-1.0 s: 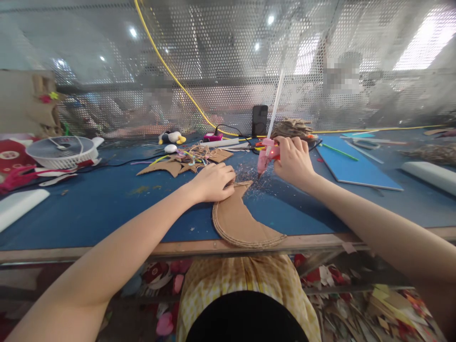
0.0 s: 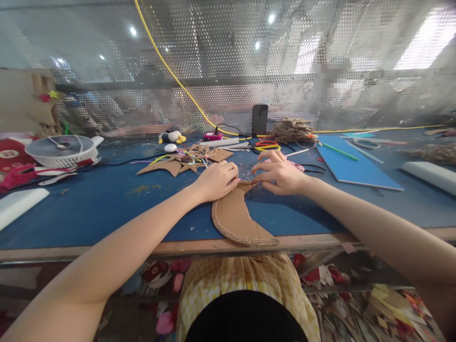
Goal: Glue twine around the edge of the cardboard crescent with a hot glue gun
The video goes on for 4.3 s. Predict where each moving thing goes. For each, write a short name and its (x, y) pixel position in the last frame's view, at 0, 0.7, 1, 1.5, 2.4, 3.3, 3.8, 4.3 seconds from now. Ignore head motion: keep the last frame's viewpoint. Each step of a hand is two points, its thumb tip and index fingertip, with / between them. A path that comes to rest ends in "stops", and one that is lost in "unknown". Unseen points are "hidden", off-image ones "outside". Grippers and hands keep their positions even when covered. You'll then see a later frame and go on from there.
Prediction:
pink hot glue gun: (291, 165) (291, 165) (291, 165) (291, 165) (291, 165) (276, 161) (270, 150) (259, 155)
cardboard crescent edged with twine: (233, 216) (233, 216) (233, 216) (233, 216) (234, 216) (246, 216) (250, 217) (250, 217)
left hand: (239, 179)/(236, 179) (239, 179)/(236, 180) (238, 179)/(236, 180) (238, 180)/(235, 180) (238, 180)/(233, 183) (237, 185)/(227, 191) (236, 181)/(233, 186) (235, 179)/(234, 185)
right hand: (261, 180)/(253, 185) (259, 179)/(252, 184) (257, 180)/(251, 184) (256, 181)/(249, 184) (256, 173)/(254, 173) (278, 166)/(283, 164) (271, 158)/(277, 153) (265, 163)/(268, 158)

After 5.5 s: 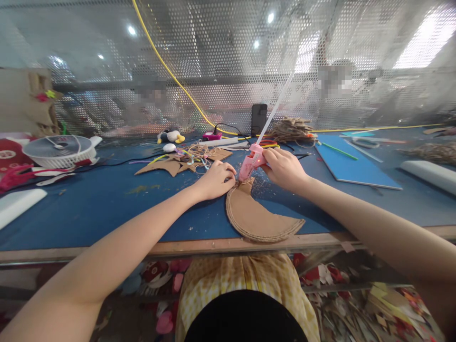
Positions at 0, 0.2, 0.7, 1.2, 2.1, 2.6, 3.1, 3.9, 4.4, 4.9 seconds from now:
pink hot glue gun: (252, 160) (252, 160) (253, 160) (253, 160) (254, 161) (264, 149) (267, 153) (272, 162) stops
cardboard crescent edged with twine: (249, 217) (249, 217) (249, 217) (249, 217) (248, 218) (239, 215) (233, 213) (232, 213) stops
left hand: (234, 179)/(234, 187) (234, 180)/(234, 187) (234, 180)/(233, 187) (235, 180)/(232, 188) (233, 189)/(231, 190) (233, 185)/(235, 184) (238, 181)/(242, 183) (236, 179)/(236, 180) (235, 184)/(235, 183) (230, 180)/(231, 180)
right hand: (263, 164)/(260, 161) (263, 163)/(261, 160) (264, 160)/(261, 158) (265, 158)/(260, 155) (268, 158)/(256, 150) (275, 156)/(270, 140) unknown

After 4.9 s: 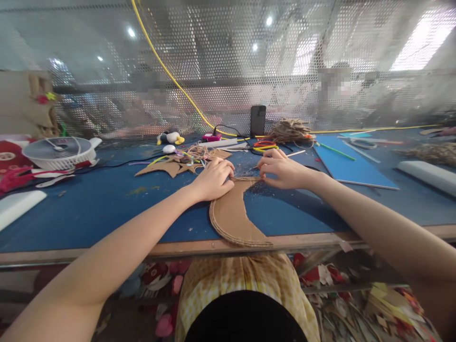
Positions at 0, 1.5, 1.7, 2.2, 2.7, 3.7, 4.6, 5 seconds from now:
left hand: (230, 181)/(231, 181) (226, 176)/(226, 175) (226, 176)/(226, 176) (227, 178)/(227, 178) (229, 182)/(229, 183) (233, 183)/(235, 184) (234, 181)/(229, 186) (234, 184)/(228, 190)
right hand: (263, 178)/(262, 181) (263, 175)/(262, 177) (267, 163)/(266, 168) (277, 143)/(282, 151) (259, 165)/(264, 168) (265, 158)/(266, 171) (255, 186)/(247, 190) (254, 186)/(248, 191)

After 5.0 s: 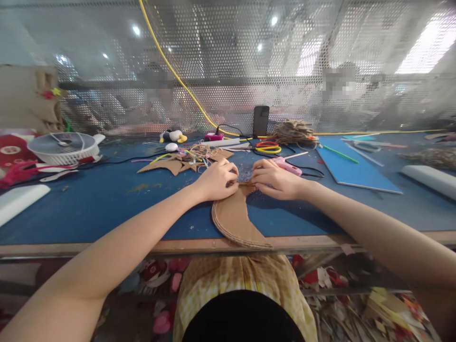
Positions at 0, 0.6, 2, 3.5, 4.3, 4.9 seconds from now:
cardboard crescent edged with twine: (232, 216) (231, 216) (229, 215) (241, 213) (230, 200) (229, 199)
left hand: (236, 183)/(230, 189) (235, 184)/(230, 191) (235, 184)/(230, 189) (238, 186)/(231, 191) (228, 172)/(225, 175) (227, 171)/(223, 174)
right hand: (256, 187)/(250, 191) (254, 187)/(249, 190) (252, 178)/(253, 178) (270, 156)/(266, 157) (269, 154)/(257, 153) (263, 174)/(255, 159)

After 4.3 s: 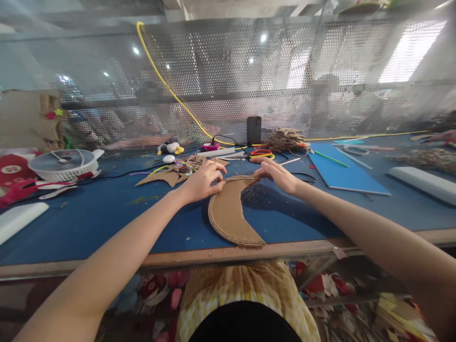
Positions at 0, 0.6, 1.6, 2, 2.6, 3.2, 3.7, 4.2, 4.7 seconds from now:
pink hot glue gun: (264, 172) (264, 172) (264, 172) (264, 172) (264, 172) (266, 170) (262, 165) (258, 160) (252, 166)
cardboard crescent edged with twine: (227, 209) (225, 208) (222, 203) (222, 205) (222, 204) (236, 220) (235, 221) (242, 219) (242, 218)
left hand: (224, 182)/(221, 185) (222, 181)/(219, 184) (221, 178)/(218, 183) (221, 178)/(218, 182) (220, 176)/(218, 179) (236, 192)/(230, 195) (231, 196)/(224, 201) (234, 190)/(231, 195) (234, 188)/(233, 193)
right hand: (261, 163)/(250, 162) (257, 182)/(249, 168) (260, 163)/(264, 156) (260, 165)/(263, 159) (257, 171)/(256, 168) (268, 163)/(271, 164) unknown

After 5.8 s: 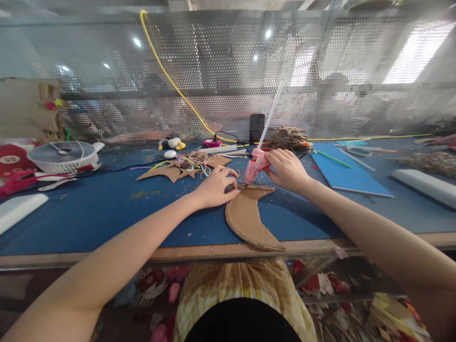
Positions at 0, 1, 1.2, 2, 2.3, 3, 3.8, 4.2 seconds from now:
pink hot glue gun: (255, 164) (257, 165) (257, 165) (258, 167) (257, 167) (267, 157) (291, 172) (291, 172)
right hand: (263, 167)/(260, 159) (267, 162)/(261, 159) (268, 162)/(262, 159) (271, 162)/(263, 161) (271, 163)/(261, 160) (273, 164)/(273, 153) (262, 182)/(255, 189) (259, 186)/(254, 192)

